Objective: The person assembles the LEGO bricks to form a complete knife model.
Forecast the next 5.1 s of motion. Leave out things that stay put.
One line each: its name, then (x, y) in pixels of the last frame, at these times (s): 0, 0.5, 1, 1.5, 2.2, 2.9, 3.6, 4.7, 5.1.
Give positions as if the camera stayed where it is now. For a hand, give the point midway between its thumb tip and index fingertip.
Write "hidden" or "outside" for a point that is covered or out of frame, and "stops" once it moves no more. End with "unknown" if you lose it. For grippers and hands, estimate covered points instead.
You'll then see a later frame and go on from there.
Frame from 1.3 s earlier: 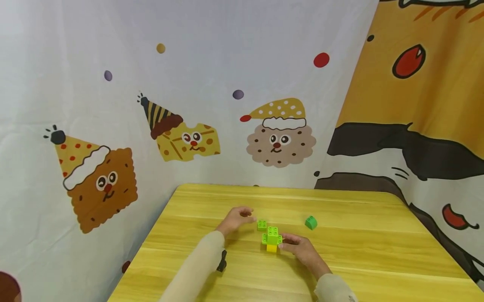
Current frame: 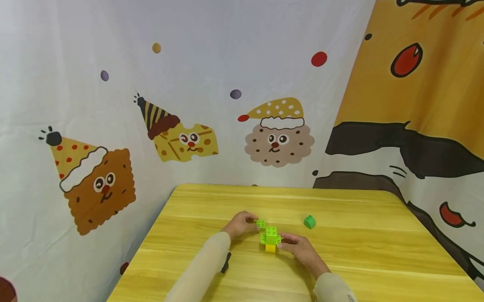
small lime green square brick: (260, 224) (259, 223) (257, 219) (253, 212) (257, 211) (261, 213) (268, 220) (272, 227) (271, 228)
left hand: (261, 225) (260, 224) (257, 220) (253, 214) (257, 211) (261, 214) (268, 222) (272, 228) (273, 228)

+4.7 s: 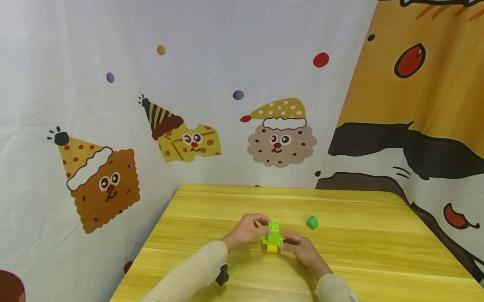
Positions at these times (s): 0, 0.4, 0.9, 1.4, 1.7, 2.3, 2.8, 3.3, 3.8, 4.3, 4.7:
left hand: (274, 228) (275, 228) (275, 229) (276, 230) (276, 230) (275, 231) (275, 230) (267, 229) (263, 233) (266, 238) (267, 240)

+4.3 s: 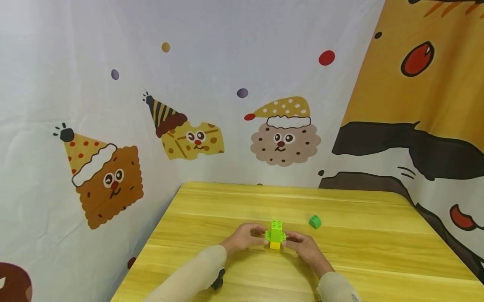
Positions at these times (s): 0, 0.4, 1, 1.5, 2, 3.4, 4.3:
dark green sloped brick: (315, 221) (315, 221) (315, 221) (315, 221) (315, 221) (314, 220) (296, 211)
right hand: (285, 239) (285, 239) (300, 225) (323, 218) (320, 220) (317, 221) (297, 211)

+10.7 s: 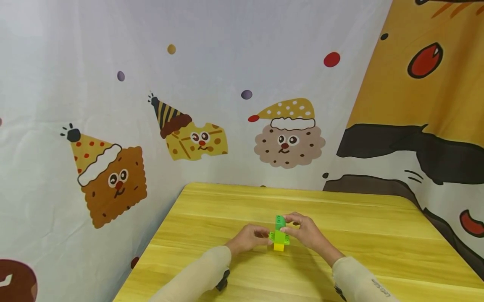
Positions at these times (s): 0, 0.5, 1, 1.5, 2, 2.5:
dark green sloped brick: (281, 221) (281, 222) (280, 221) (280, 217) (278, 214) (278, 210)
left hand: (274, 240) (274, 239) (274, 239) (274, 236) (275, 225) (273, 223)

